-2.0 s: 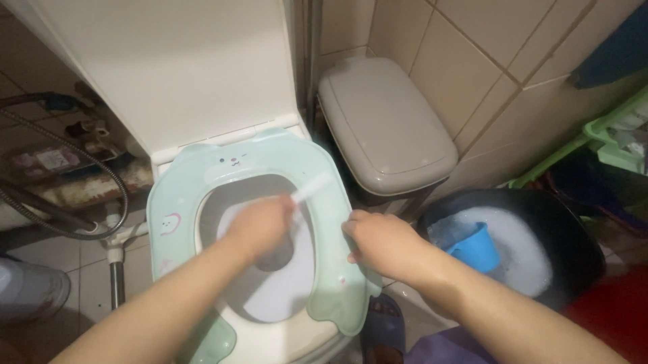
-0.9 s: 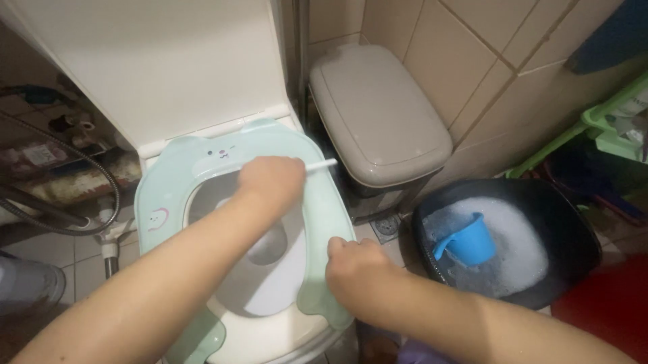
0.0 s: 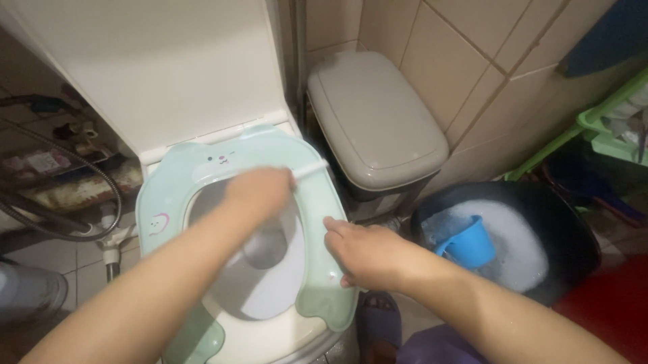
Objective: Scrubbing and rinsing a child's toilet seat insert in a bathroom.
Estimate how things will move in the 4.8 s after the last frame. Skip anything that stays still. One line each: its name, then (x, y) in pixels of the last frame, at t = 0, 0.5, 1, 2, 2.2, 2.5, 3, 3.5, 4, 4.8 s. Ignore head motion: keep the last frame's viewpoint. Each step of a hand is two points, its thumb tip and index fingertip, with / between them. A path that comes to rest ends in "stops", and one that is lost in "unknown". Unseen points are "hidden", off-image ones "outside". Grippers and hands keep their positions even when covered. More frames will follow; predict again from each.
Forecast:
white scrub brush: (306, 171) (314, 182) (321, 170) (234, 157) (284, 180) (271, 162) (305, 187) (309, 217) (309, 197) (335, 262)
left hand: (286, 186)/(287, 186) (295, 192)/(290, 195) (306, 190)/(303, 193) (233, 178)/(231, 186) (267, 199)/(265, 200) (261, 183)/(258, 186) (282, 207)/(285, 203) (290, 232)/(285, 235) (304, 225)/(302, 232) (305, 309)/(292, 281)
right hand: (347, 282)/(335, 242) (347, 285)/(334, 243) (347, 285)/(334, 244) (347, 284)/(335, 244) (346, 284)/(332, 244) (346, 284)/(332, 243) (346, 285)/(332, 243) (349, 248)/(342, 234) (356, 252)/(355, 247) (369, 287)/(369, 279)

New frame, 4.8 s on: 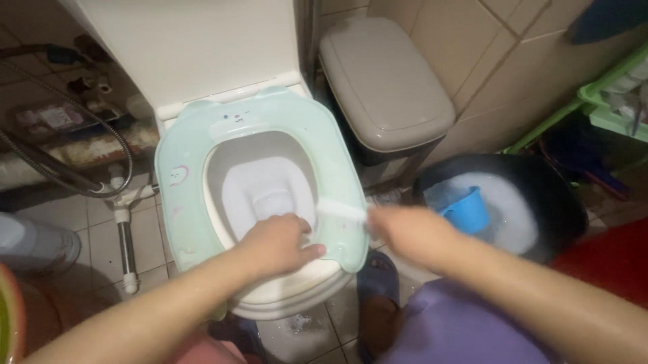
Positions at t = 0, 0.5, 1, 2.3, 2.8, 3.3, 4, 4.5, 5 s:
white scrub brush: (347, 212) (344, 229) (356, 204) (351, 205) (350, 242) (373, 203) (341, 244) (350, 214) (337, 251)
left hand: (321, 251)/(307, 230) (324, 254)/(296, 250) (323, 251)/(295, 238) (322, 255)/(316, 201) (320, 257)/(328, 205) (321, 264)/(333, 208) (319, 217)/(329, 206) stops
right hand: (379, 235)/(379, 229) (387, 243)/(370, 234) (382, 229)/(379, 224) (383, 229)/(382, 226) (382, 248)/(381, 243) (398, 221)/(399, 219) (365, 247)/(370, 238) (369, 228)/(377, 222) (361, 243)/(365, 231)

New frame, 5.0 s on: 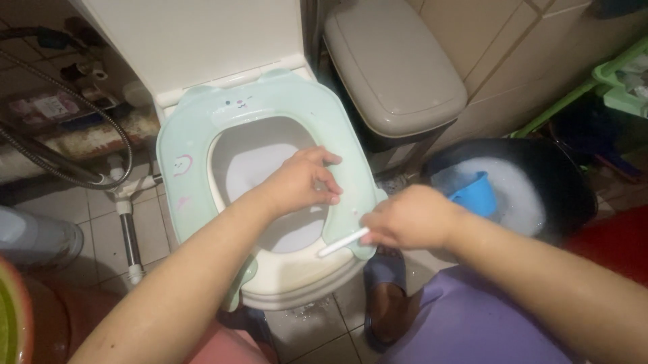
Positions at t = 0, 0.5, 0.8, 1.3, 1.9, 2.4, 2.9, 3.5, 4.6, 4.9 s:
white scrub brush: (348, 241) (364, 206) (368, 210) (355, 225) (348, 232) (356, 215) (348, 202) (367, 239) (389, 194) (382, 197)
right hand: (373, 232)/(376, 220) (378, 212)/(396, 207) (378, 216)/(394, 209) (374, 222)/(394, 215) (367, 226)/(385, 221) (370, 220)/(388, 214) (367, 211)/(390, 206) (386, 232)/(399, 224) (403, 202)/(397, 207) (398, 204)/(396, 210)

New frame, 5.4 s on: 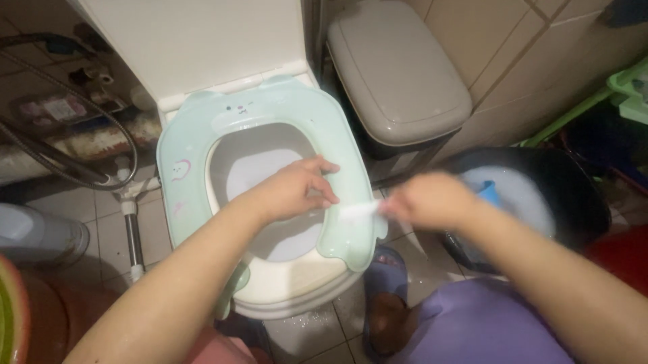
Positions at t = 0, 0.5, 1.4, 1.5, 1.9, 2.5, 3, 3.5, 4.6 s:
white scrub brush: (364, 209) (336, 244) (336, 241) (324, 268) (342, 226) (349, 242) (361, 205) (370, 205) (356, 248)
left hand: (326, 209)/(333, 204) (310, 194)/(334, 201) (308, 195)/(334, 199) (308, 196)/(334, 201) (308, 196)/(335, 202) (309, 196)/(334, 202) (309, 196)/(335, 200) (308, 196)/(335, 202) (316, 202)/(333, 202)
right hand: (381, 219)/(399, 219) (352, 245)/(384, 238) (351, 243)/(376, 245) (350, 255)/(373, 255) (355, 237)/(380, 239) (363, 251)/(384, 251) (380, 217)/(393, 213) (391, 224)/(393, 217) (375, 246)/(379, 235)

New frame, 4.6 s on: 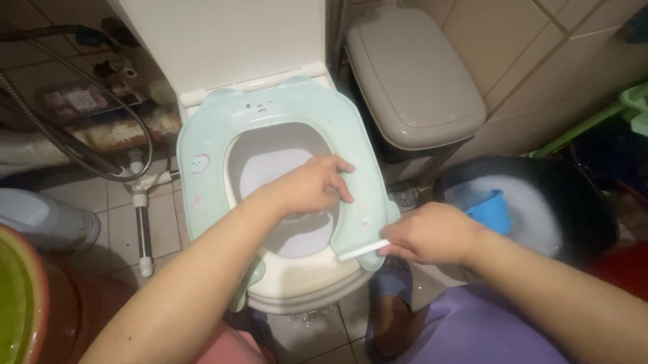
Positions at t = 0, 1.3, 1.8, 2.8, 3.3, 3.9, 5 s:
white scrub brush: (369, 249) (399, 190) (356, 159) (407, 178) (462, 171) (454, 187) (337, 162)
blue plastic water dipper: (490, 212) (490, 212) (490, 212) (490, 212) (490, 212) (521, 201) outside
left hand: (331, 202)/(347, 202) (317, 249)/(324, 241) (334, 274)/(339, 272) (381, 257)/(370, 253) (471, 180)/(464, 192) (449, 195)/(431, 203) (327, 177)/(318, 185)
right hand: (389, 247)/(392, 237) (416, 199)/(418, 195) (388, 177)/(380, 172) (433, 195)/(418, 193) (461, 214)/(455, 198) (451, 226)/(458, 227) (550, 224)/(535, 227)

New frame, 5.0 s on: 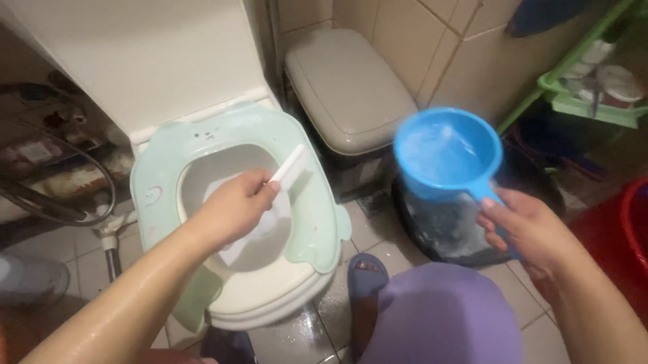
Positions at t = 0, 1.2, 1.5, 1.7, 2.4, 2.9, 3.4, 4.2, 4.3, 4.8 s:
white scrub brush: (286, 171) (192, 208) (150, 217) (120, 223) (107, 222) (111, 222) (125, 214) (146, 205) (150, 204) (154, 204)
blue plastic water dipper: (449, 155) (339, 205) (273, 237) (216, 251) (201, 214) (167, 150) (176, 178) (293, 104) (288, 100) (317, 107)
left hand: (276, 185)/(272, 194) (182, 230)/(182, 219) (143, 241)/(143, 236) (116, 243)/(117, 237) (103, 241)/(103, 235) (108, 240)/(109, 230) (123, 232)/(127, 226) (144, 226)/(146, 222) (148, 224)/(148, 219) (153, 225)/(152, 220)
right hand: (482, 198)/(473, 203) (410, 261)/(419, 258) (353, 278)/(360, 274) (289, 286)/(306, 284) (268, 235)/(284, 235) (217, 172)/(242, 180) (226, 171)/(242, 182) (330, 107)/(350, 121) (323, 103)/(345, 122) (360, 113)/(376, 128)

